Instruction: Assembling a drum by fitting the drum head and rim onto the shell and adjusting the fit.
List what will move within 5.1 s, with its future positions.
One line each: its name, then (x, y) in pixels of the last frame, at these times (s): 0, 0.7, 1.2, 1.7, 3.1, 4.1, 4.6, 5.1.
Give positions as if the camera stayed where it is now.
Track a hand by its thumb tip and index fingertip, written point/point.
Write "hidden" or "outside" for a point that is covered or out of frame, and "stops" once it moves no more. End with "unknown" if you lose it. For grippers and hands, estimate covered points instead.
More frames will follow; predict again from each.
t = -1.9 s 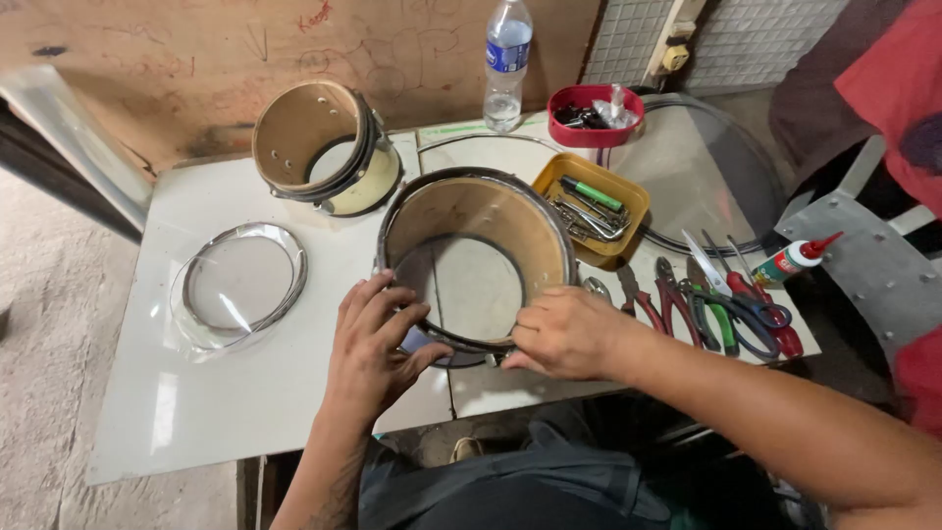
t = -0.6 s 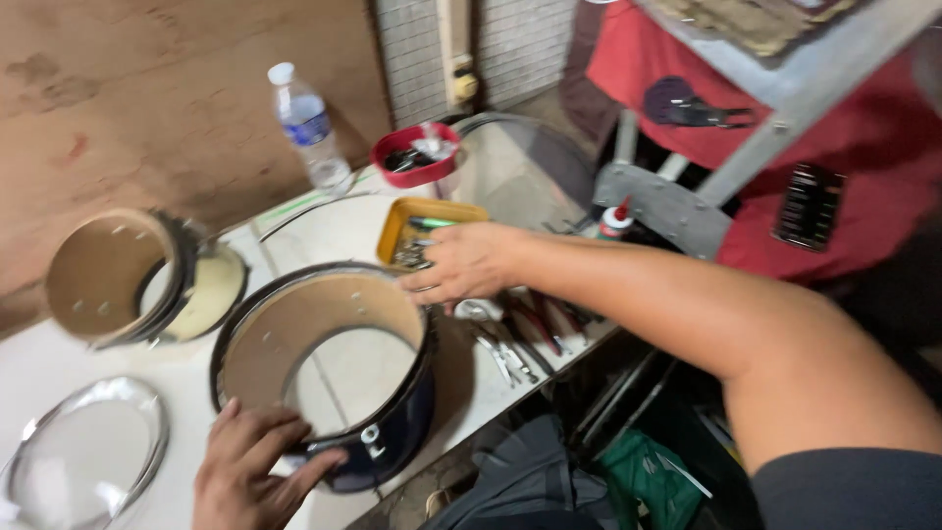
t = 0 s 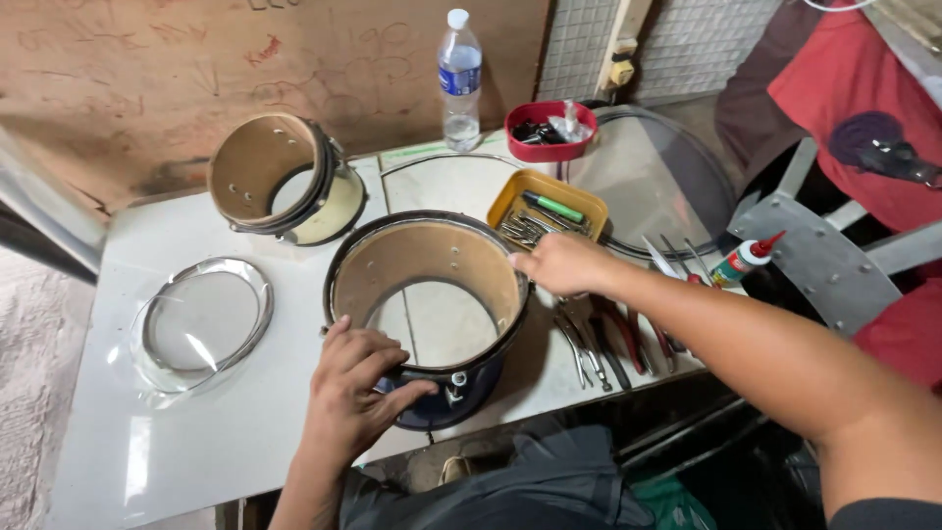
dark blue drum with black rim and clear head: (427, 312) (425, 315) (430, 312) (432, 304) (428, 309) (446, 319) (443, 321) (427, 317)
small metal hex key: hidden (541, 282) (526, 308) (507, 343) hidden hidden hidden (493, 200)
left hand: (434, 388)/(406, 360) (434, 393)/(405, 364) (438, 391)/(408, 362) (488, 364)/(454, 348) (475, 375)/(445, 357) (453, 417)/(422, 395) (461, 409)/(423, 392) (483, 394)/(453, 392)
right hand: (509, 256)/(550, 292) (557, 267)/(530, 265) (518, 277)/(543, 272) (518, 344)/(498, 336) (510, 274)/(556, 288) (566, 229)/(525, 228) (514, 223)/(551, 255) (495, 206)/(513, 208)

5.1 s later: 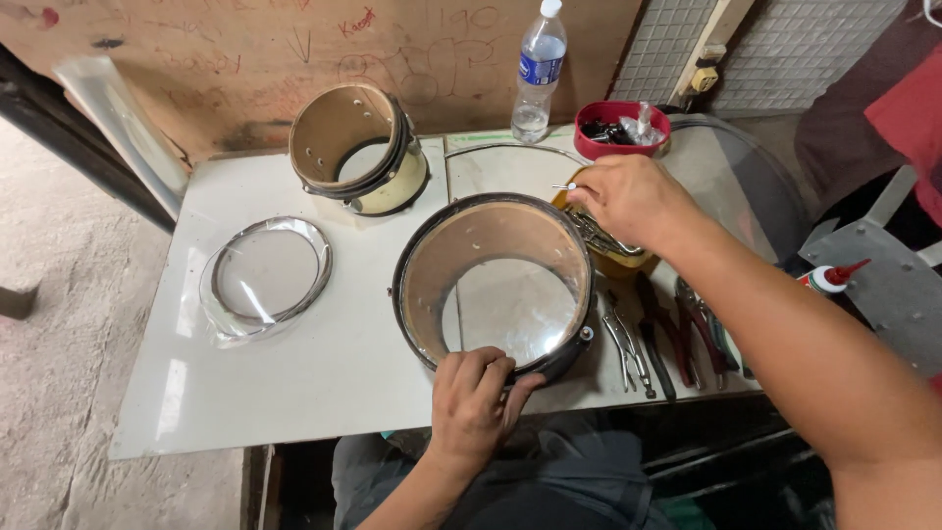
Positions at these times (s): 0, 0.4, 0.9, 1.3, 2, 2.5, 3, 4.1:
dark blue drum with black rim and clear head: (493, 291) (483, 276) (487, 274) (482, 274) (482, 275) (481, 273) (480, 277) (495, 280)
small metal hex key: (567, 187) (551, 305) (555, 306) (558, 302) (553, 304) hidden hidden hidden
left hand: (540, 373)/(510, 367) (555, 325)/(550, 294) (549, 325)/(546, 315) (556, 328)/(547, 320) (554, 332)/(551, 324) (515, 333)/(508, 303) (522, 373)/(484, 376) (400, 265)/(389, 259)
right hand: (569, 193)/(585, 198) (585, 301)/(562, 294) (575, 302)/(560, 308) (575, 291)/(556, 300) (578, 294)/(551, 299) (549, 323)/(555, 298) (563, 256)/(603, 273) (572, 216)/(606, 231)

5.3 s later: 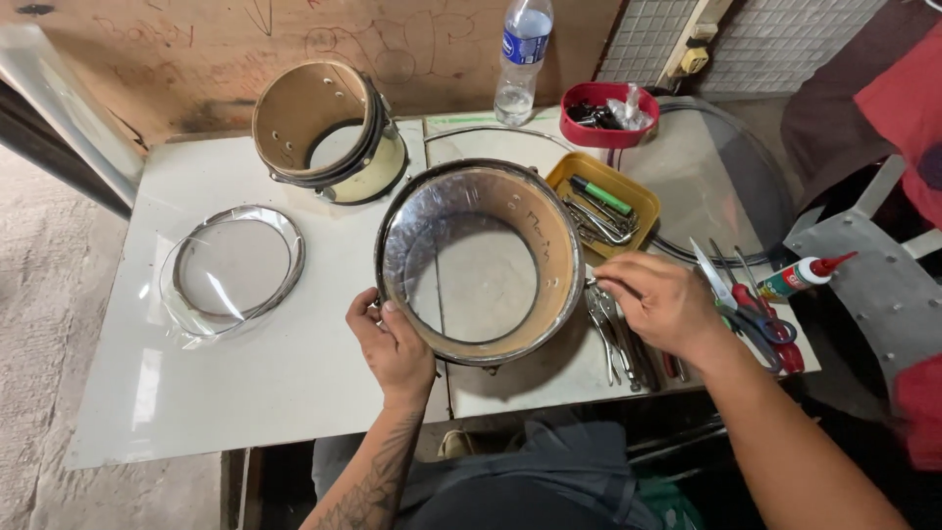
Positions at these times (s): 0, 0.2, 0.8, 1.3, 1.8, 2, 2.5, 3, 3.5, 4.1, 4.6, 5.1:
small metal hex key: (592, 280) (588, 281) (592, 279) (590, 270) (589, 260) (583, 263) (578, 248) (573, 233) (546, 343) (562, 315) (567, 318) (570, 316)
left hand: (386, 307)/(371, 294) (389, 303)/(374, 292) (380, 268)/(345, 262) (379, 248)/(366, 256) (377, 255)/(365, 261) (377, 255)/(364, 261) (380, 257)/(370, 262) (369, 268)/(356, 269) (382, 287)/(360, 287) (410, 289)/(385, 288) (375, 257)/(357, 257) (386, 220)/(374, 226)
right hand: (605, 284)/(597, 277) (607, 283)/(595, 283) (595, 297)/(590, 261) (574, 258)/(602, 286) (601, 279)/(588, 237) (592, 283)/(590, 248) (584, 250)/(591, 276) (574, 248)/(580, 237) (562, 351)/(548, 343) (583, 326)/(561, 323) (585, 325)/(565, 323) (563, 332)/(586, 312)

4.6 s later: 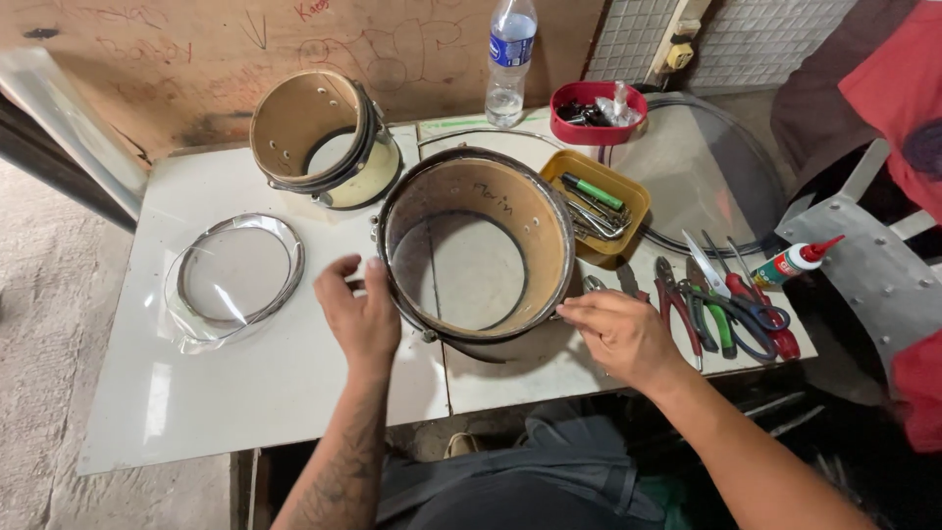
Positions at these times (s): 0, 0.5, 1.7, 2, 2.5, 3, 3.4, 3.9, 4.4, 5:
small metal hex key: (561, 312) (564, 311) (570, 271) (565, 261) (569, 250) (504, 347) (494, 347) (500, 351) (507, 355) (544, 309)
left hand: (371, 259)/(354, 260) (382, 223)/(371, 230) (379, 275)/(364, 284) (382, 273)/(366, 283) (380, 271)/(365, 282) (379, 273)/(369, 287) (381, 272)/(369, 287) (418, 330)/(368, 286) (422, 335)/(368, 297) (516, 372)/(473, 330)
right hand: (579, 319)/(559, 317) (557, 326)/(580, 306) (580, 287)/(575, 255) (559, 278)/(589, 271) (573, 259)/(579, 257) (507, 349)/(500, 342) (509, 346)/(488, 357) (504, 373)/(484, 353) (500, 373)/(512, 335) (571, 239)/(612, 264)

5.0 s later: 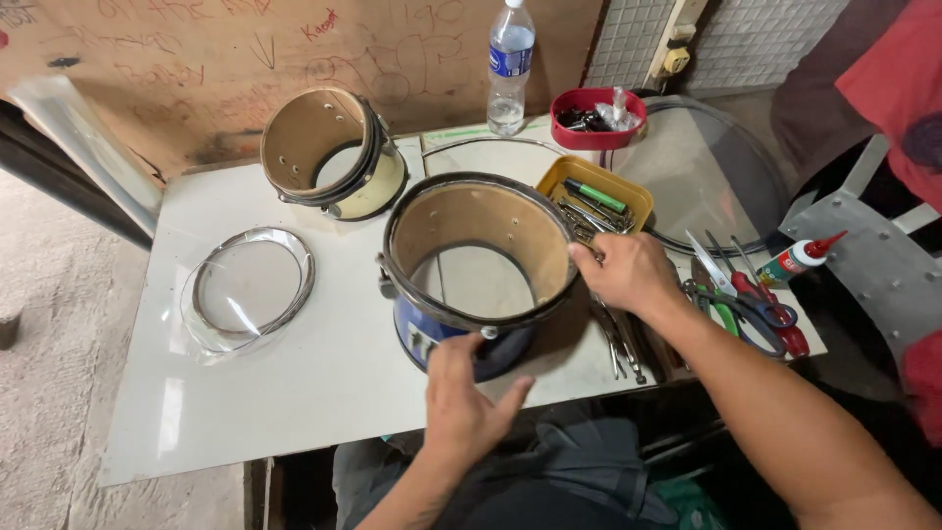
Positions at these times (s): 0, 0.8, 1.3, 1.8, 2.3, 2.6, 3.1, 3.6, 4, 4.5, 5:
dark blue drum with black rim and clear head: (480, 274) (487, 279) (476, 277) (457, 282) (453, 283) (478, 275) (491, 282) (493, 273) (494, 276) (495, 278) (490, 286)
small metal hex key: (550, 315) (589, 266) (582, 280) (559, 314) hidden hidden hidden (569, 299) stops
left hand: (524, 378)/(481, 337) (481, 333)/(448, 294) (458, 339)/(427, 302) (412, 345)/(389, 306) (406, 345)/(384, 305) (503, 330)/(461, 318) (496, 338)/(487, 310) (501, 335)/(492, 308) (502, 336)/(496, 308) (507, 340)/(497, 307) (469, 331)/(437, 309)
right hand: (574, 246)/(615, 269) (611, 263)/(591, 246) (600, 287)/(573, 262) (565, 333)/(548, 295) (538, 336)/(560, 312) (566, 231)/(592, 246) (576, 208)/(578, 206) (576, 301)/(562, 296) (575, 304)/(556, 303) (588, 314)/(550, 291) (552, 320)/(585, 296)

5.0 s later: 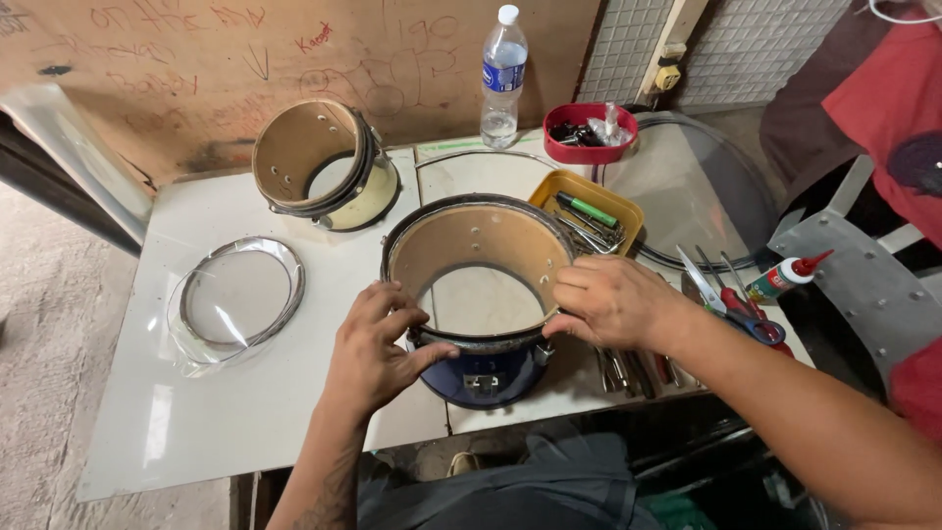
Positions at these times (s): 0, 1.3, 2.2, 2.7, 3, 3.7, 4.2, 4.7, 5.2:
dark blue drum with black rim and clear head: (480, 297) (443, 316) (485, 296) (480, 293) (457, 282) stops
small metal hex key: (552, 315) (543, 309) (533, 239) (527, 198) (562, 273) (556, 277) hidden hidden hidden
left hand: (458, 343)/(426, 320) (441, 355)/(403, 367) (581, 405)/(559, 352) (516, 380)/(493, 367) (527, 349)/(499, 343) (526, 345)/(502, 334) (520, 358)/(504, 331) (456, 370)/(418, 353) (457, 367)/(418, 356)
right hand: (542, 333)/(575, 309) (543, 332)/(545, 294) (548, 207)/(569, 208) (525, 202)/(527, 197) (575, 272)/(556, 265) (576, 276)/(546, 274) (602, 290)/(545, 285) (559, 299)/(553, 258) (540, 299)/(571, 267)

